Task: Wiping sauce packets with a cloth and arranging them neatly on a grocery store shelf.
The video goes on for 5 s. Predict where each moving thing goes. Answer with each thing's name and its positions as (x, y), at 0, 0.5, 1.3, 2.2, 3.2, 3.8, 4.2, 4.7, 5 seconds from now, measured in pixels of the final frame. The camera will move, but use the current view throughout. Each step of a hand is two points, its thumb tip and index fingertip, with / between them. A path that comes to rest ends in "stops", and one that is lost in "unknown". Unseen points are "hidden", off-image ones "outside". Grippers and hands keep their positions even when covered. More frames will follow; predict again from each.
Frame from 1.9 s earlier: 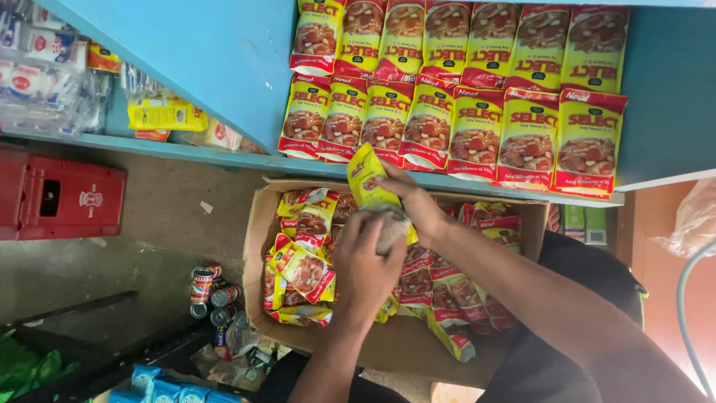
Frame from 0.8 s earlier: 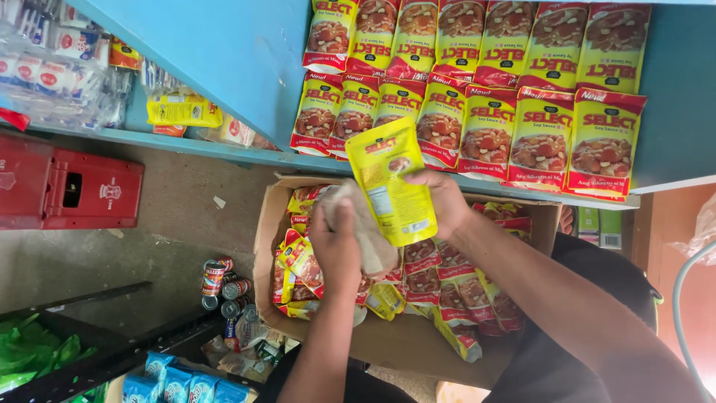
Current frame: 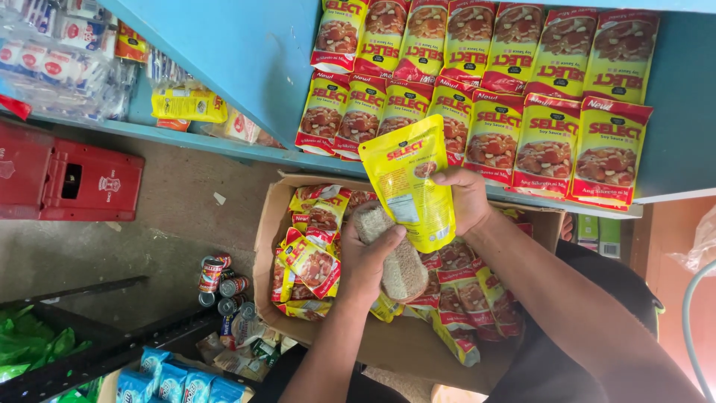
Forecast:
yellow and red sauce packet: (411, 182) (406, 182) (420, 155) (427, 161) (431, 155) (444, 141) (431, 156) (428, 157) (435, 146)
grey-beige wiping cloth: (394, 255) (391, 253) (374, 216) (405, 229) (394, 211) (396, 227) (396, 218) (397, 220) (394, 209)
left hand: (407, 226)/(390, 211) (404, 228)/(383, 208) (377, 216)/(357, 195) (409, 235)/(413, 206) (394, 229)/(405, 196) (395, 220)/(373, 175) (396, 219)/(384, 182) (401, 226)/(384, 198) (401, 224)/(385, 186)
right hand: (442, 186)/(410, 167) (423, 187)/(405, 180) (417, 167)/(414, 145) (422, 159)/(416, 154) (422, 152)/(421, 148) (455, 127)/(440, 124) (431, 150)/(426, 142) (421, 160)/(422, 148) (432, 144)/(431, 137)

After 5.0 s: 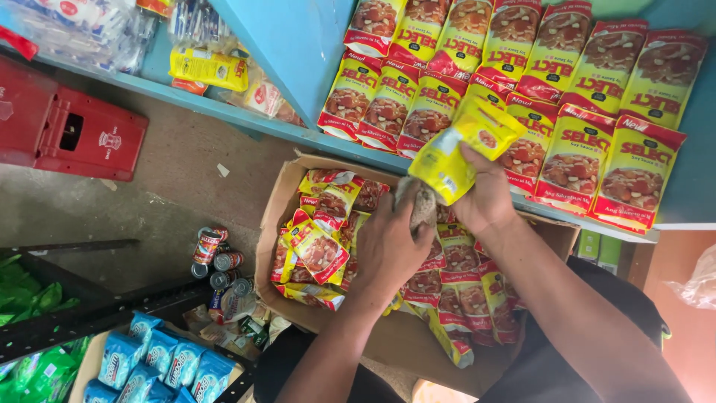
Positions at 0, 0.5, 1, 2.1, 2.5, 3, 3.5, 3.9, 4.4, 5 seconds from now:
yellow and red sauce packet: (465, 149) (480, 141) (458, 154) (479, 133) (431, 182) (424, 185) (404, 167) (413, 166) (400, 199) (406, 192)
grey-beige wiping cloth: (418, 206) (425, 212) (432, 238) (397, 235) stops
left hand: (425, 222)/(413, 182) (425, 224)/(419, 180) (422, 224)/(423, 193) (399, 205)/(383, 171) (440, 243)/(435, 219) (433, 239)/(430, 217) (419, 220)/(405, 185) (398, 218)/(386, 164) (338, 172)/(391, 168) (381, 211)/(381, 167)
right hand: (464, 146)/(461, 139) (493, 127)/(479, 123) (450, 161)/(441, 160) (479, 133)/(458, 122) (444, 171)/(430, 159) (430, 172)/(417, 165) (403, 203)/(403, 170) (409, 203)/(411, 165) (420, 180)/(407, 168) (455, 170)/(427, 132)

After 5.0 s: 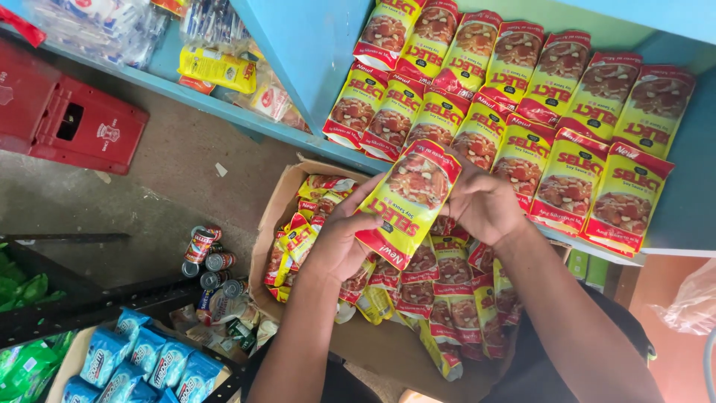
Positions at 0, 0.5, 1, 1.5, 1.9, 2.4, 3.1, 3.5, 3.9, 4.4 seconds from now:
yellow and red sauce packet: (408, 201) (413, 184) (410, 186) (387, 214) (453, 150) (455, 153) (448, 152) (433, 148) (411, 94) (418, 37)
left hand: (382, 219)/(384, 176) (370, 199)/(366, 185) (362, 187)/(366, 180) (315, 175)/(346, 178) (417, 206)/(409, 188) (409, 211)/(410, 211) (407, 206)/(406, 215) (393, 190)/(397, 200) (385, 117)/(390, 127) (403, 61)/(405, 65)
right hand: (458, 184)/(431, 144) (454, 163)/(449, 137) (459, 163)/(449, 149) (426, 239)/(409, 223) (441, 198)/(437, 167) (432, 198)/(432, 163) (464, 152)/(457, 140) (457, 132)/(457, 123) (441, 68)/(443, 63) (450, 10)/outside

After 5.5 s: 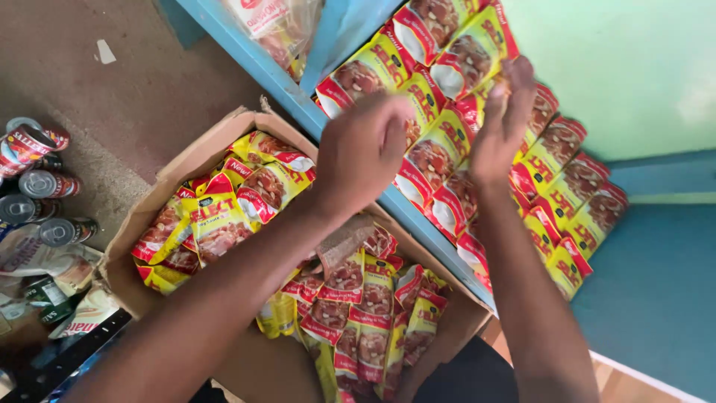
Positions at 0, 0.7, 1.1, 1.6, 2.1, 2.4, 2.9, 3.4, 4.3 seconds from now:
yellow and red sauce packet: (474, 54) (474, 54) (474, 54) (474, 54) (484, 70) (482, 68) (483, 79) stops
grey-beige wiping cloth: (345, 242) (324, 253) (345, 263) (370, 329) (367, 307) (382, 303) (371, 279) (379, 297) (402, 313)
left hand: (397, 124)/(406, 116) (341, 271)/(346, 253) (333, 268)/(339, 229) (381, 289)/(351, 245) (379, 282)/(369, 239) (391, 280)/(382, 239) (383, 232)/(362, 187) (370, 230)/(390, 209) (399, 276)/(402, 237)
right hand: (500, 91)/(504, 62) (398, 260)/(392, 233) (396, 264)/(391, 245) (393, 261)/(393, 247) (445, 102)/(467, 61) (446, 111)/(450, 69) (368, 302)/(380, 236) (361, 277)/(388, 225) (424, 257)/(410, 240)

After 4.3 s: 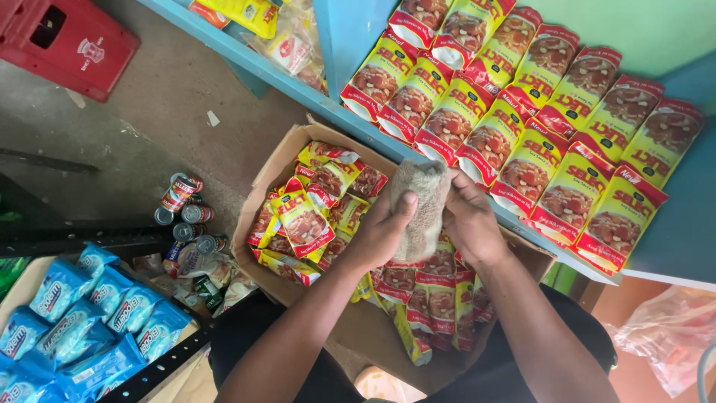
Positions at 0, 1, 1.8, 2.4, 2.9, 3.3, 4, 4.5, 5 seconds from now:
grey-beige wiping cloth: (417, 210) (404, 205) (400, 188) (413, 211) (406, 210) (414, 218) (374, 187) (364, 180) (385, 177)
left hand: (415, 190)/(422, 171) (413, 192)/(397, 173) (403, 187)/(401, 186) (414, 198)/(414, 201) (405, 196)/(392, 187) (417, 198)/(416, 170) (383, 172)/(369, 145) (370, 169)/(344, 131) (398, 196)/(401, 190)
right hand: (445, 183)/(433, 174) (422, 188)/(416, 176) (420, 198)/(420, 169) (439, 200)/(428, 167) (440, 198)/(427, 165) (432, 205)/(420, 176) (491, 180)/(425, 156) (507, 177)/(437, 149) (461, 198)/(435, 161)

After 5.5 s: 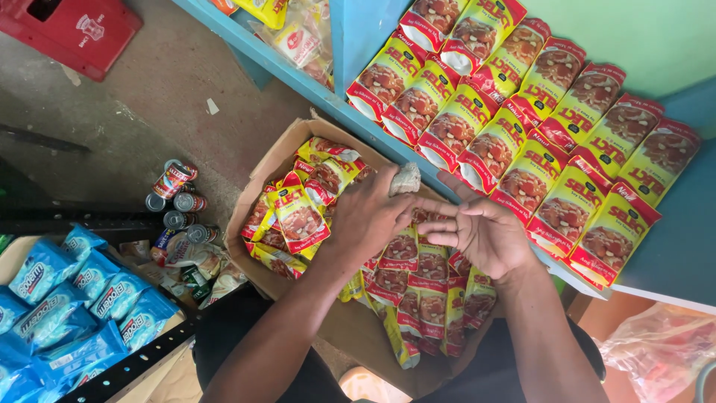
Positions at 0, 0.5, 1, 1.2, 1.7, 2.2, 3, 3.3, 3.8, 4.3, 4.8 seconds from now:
grey-beige wiping cloth: (404, 185) (406, 188) (385, 200) (386, 195) (382, 173) (371, 169) (382, 188) (376, 167) (363, 152) (398, 203) (394, 211)
yellow and red sauce packet: hidden hidden hidden hidden hidden hidden hidden hidden (466, 247) (419, 260) (426, 205)
left hand: (407, 200)/(408, 200) (404, 206)/(404, 202) (383, 169)/(385, 190) (403, 183)/(403, 183) (398, 189)/(398, 182) (387, 185)/(387, 178) (397, 182)/(390, 167) (389, 178)/(388, 166) (376, 176)/(375, 165) (394, 238)/(402, 223) (418, 201)/(417, 206)
right hand: (466, 208)/(434, 174) (464, 209)/(427, 180) (474, 201)/(439, 167) (473, 197)/(441, 164) (451, 220)/(423, 164) (408, 254)/(398, 176) (435, 206)/(425, 177) (427, 256)/(415, 251) (465, 283)/(451, 283) (438, 249)/(429, 248) (472, 178)/(479, 160)

